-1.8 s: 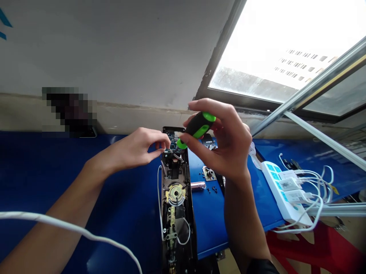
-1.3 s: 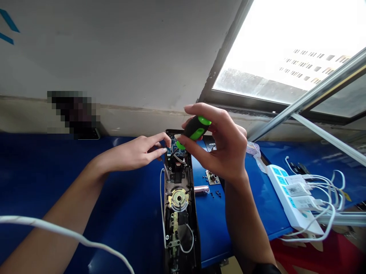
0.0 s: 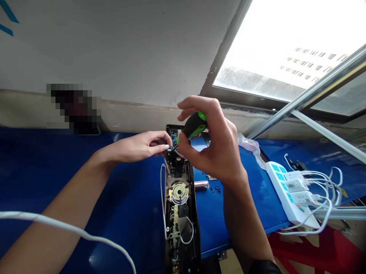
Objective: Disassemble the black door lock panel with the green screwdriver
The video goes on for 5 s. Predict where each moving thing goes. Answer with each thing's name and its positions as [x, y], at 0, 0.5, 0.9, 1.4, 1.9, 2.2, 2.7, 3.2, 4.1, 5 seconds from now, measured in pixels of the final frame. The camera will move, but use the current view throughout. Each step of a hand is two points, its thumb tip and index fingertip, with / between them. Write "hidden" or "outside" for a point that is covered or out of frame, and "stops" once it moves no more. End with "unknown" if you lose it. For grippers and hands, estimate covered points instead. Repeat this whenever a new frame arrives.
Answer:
green and black screwdriver: [191, 129] [191, 130] [192, 131] [195, 129] [194, 128] [196, 128] [198, 129] [212, 124] [250, 141] [256, 152]
left hand: [172, 148]/[172, 147] [171, 146]/[171, 148] [172, 147]/[172, 148] [171, 149]/[171, 147] [170, 148]/[171, 148] [170, 148]/[171, 148] [169, 148]/[172, 148] [166, 153]/[170, 145] [184, 172]/[183, 173] [204, 166]/[207, 169]
right hand: [187, 134]/[178, 113] [185, 135]/[180, 105] [187, 133]/[179, 107] [186, 133]/[182, 107] [187, 135]/[182, 107] [186, 134]/[184, 107] [191, 136]/[186, 106] [201, 130]/[204, 105] [243, 148]/[236, 125] [250, 160]/[242, 143]

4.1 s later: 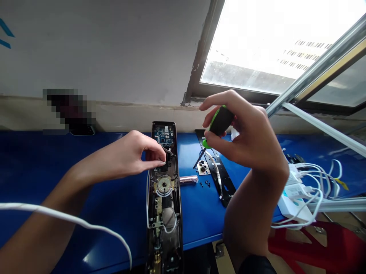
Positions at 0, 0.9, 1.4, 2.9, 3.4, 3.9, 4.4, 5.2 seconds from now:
green and black screwdriver: [215, 129] [234, 143] [238, 143] [223, 128] [189, 117] [188, 117] [188, 117] [185, 119]
left hand: [164, 164]/[164, 165] [192, 161]/[195, 163] [193, 164]/[198, 166] [180, 146]/[183, 147] [168, 157]/[171, 150] [165, 155]/[168, 148] [166, 154]/[168, 147] [169, 145]/[156, 136]
right hand: [212, 136]/[200, 114] [227, 151]/[220, 135] [234, 151]/[227, 136] [216, 136]/[212, 116] [185, 122]/[179, 104] [183, 122]/[176, 107] [184, 120]/[177, 107] [175, 120]/[171, 108]

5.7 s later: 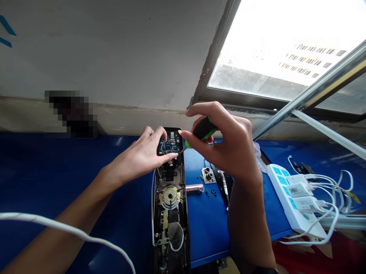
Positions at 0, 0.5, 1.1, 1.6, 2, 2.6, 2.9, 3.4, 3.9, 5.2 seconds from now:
left hand: [177, 153]/[164, 142] [179, 157]/[169, 144] [176, 157]/[168, 146] stops
right hand: [190, 133]/[186, 123] [189, 132]/[187, 120] [192, 135]/[189, 120] [191, 137]/[185, 119] [191, 134]/[193, 128] [194, 140]/[190, 111] [192, 137]/[188, 114] [193, 139]/[189, 112] [193, 139]/[189, 111] [194, 137]/[188, 117]

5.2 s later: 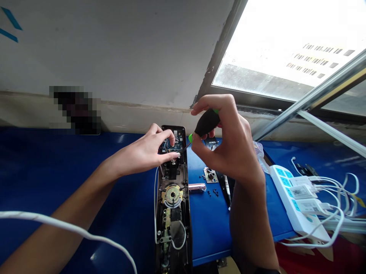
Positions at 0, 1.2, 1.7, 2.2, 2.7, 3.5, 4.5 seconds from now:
green and black screwdriver: [204, 126] [207, 126] [227, 122] [261, 127] [247, 152] [254, 145] [180, 140]
left hand: [179, 155]/[172, 147] [176, 152]/[170, 145] [180, 150]/[179, 144] [193, 163]/[192, 165] [203, 170]/[203, 176] [194, 159]/[195, 159] [159, 166]/[168, 164]
right hand: [199, 136]/[194, 114] [197, 134]/[198, 108] [216, 133]/[225, 105] [242, 138]/[264, 109] [244, 159]/[234, 141] [243, 153]/[241, 125] [169, 145]/[169, 125]

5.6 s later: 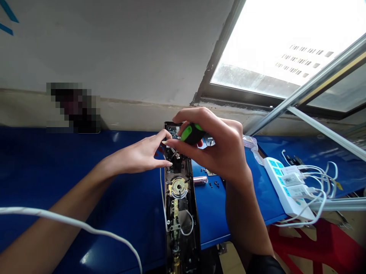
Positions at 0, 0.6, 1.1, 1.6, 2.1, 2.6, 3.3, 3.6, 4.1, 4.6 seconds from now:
green and black screwdriver: [190, 136] [192, 133] [190, 132] [190, 133] [191, 131] [191, 131] [195, 131] [194, 131] [197, 130] [229, 123]
left hand: [174, 163]/[174, 144] [172, 163]/[171, 147] [171, 163]/[169, 150] [169, 162]/[173, 148] [169, 164]/[175, 146] [168, 166]/[173, 146] [167, 166]/[174, 146] [167, 166]/[174, 146] [168, 167]/[174, 145] [175, 162]/[172, 152]
right hand: [174, 142]/[172, 130] [187, 135]/[177, 120] [188, 136]/[170, 111] [186, 139]/[170, 111] [182, 136]/[172, 109] [188, 137]/[175, 104] [188, 137]/[182, 102] [187, 138]/[180, 106] [193, 139]/[182, 104] [213, 131]/[234, 85]

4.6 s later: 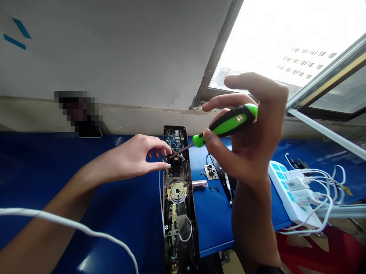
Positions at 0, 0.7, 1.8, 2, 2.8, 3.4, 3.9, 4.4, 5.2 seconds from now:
green and black screwdriver: [222, 127] [233, 130] [245, 148] [253, 150] [256, 149] [258, 151] [254, 151] [247, 152] [217, 165]
left hand: [173, 165]/[171, 155] [175, 165]/[175, 163] [198, 164]/[203, 167] [200, 163]/[203, 167] [199, 169]/[203, 172] [204, 170]/[207, 172] [205, 172]/[208, 174] [206, 168]/[207, 169] [182, 183]/[186, 183]
right hand: [208, 135]/[223, 91] [223, 138]/[223, 106] [241, 154]/[230, 135] [248, 155]/[237, 137] [253, 156]/[240, 137] [254, 159]/[241, 138] [251, 158]/[239, 139] [244, 158]/[231, 140] [214, 167]/[215, 165]

